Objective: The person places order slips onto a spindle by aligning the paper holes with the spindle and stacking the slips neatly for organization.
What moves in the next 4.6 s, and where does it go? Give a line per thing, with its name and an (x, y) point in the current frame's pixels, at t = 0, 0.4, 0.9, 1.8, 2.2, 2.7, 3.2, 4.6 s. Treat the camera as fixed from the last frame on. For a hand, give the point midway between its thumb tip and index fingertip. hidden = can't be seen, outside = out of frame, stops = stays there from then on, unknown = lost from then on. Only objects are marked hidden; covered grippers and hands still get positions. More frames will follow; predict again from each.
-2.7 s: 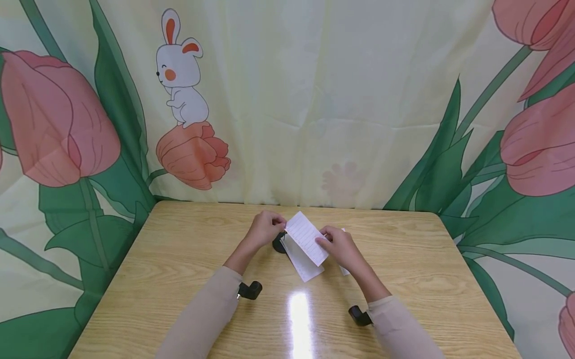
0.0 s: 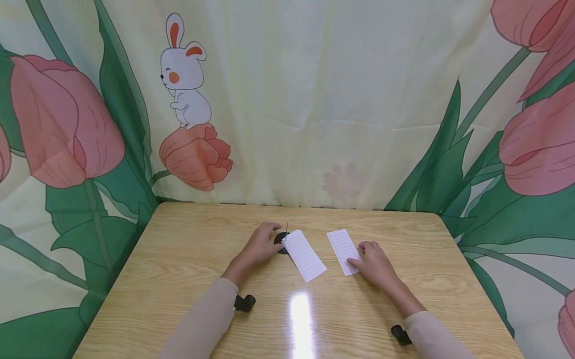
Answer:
white lined order slip: (344, 251) (345, 252) (348, 253) (347, 252) (348, 251) (355, 245) (357, 233) (326, 226)
left hand: (285, 237) (287, 243) (287, 243) (287, 243) (286, 244) (287, 244) (287, 243) (290, 214)
right hand: (358, 255) (359, 259) (360, 259) (360, 260) (363, 257) (370, 248) (371, 235) (338, 230)

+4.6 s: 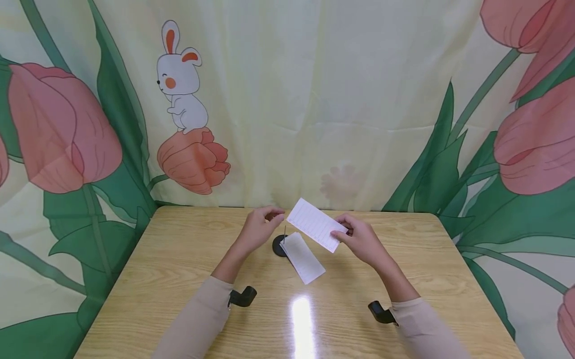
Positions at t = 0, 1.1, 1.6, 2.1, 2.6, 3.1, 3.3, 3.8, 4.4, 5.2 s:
white lined order slip: (316, 225) (313, 227) (312, 228) (311, 229) (311, 230) (311, 231) (311, 233) (306, 244) (303, 254) (303, 257)
left hand: (287, 216) (288, 220) (288, 222) (288, 223) (288, 224) (287, 226) (287, 227) (288, 231) (287, 238) (287, 241)
right hand: (335, 231) (331, 231) (331, 232) (330, 232) (330, 233) (329, 235) (328, 238) (325, 249) (321, 259) (320, 259)

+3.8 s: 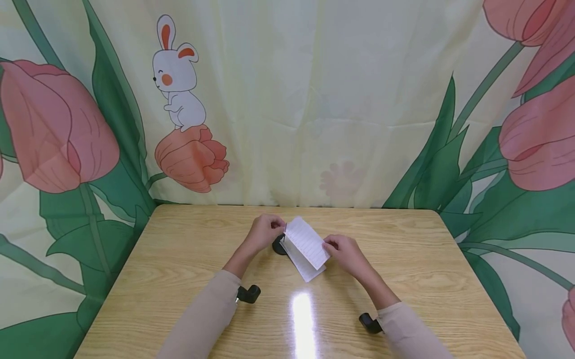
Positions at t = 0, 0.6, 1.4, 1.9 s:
white lined order slip: (306, 242) (303, 252) stops
right hand: (325, 247) (321, 257) stops

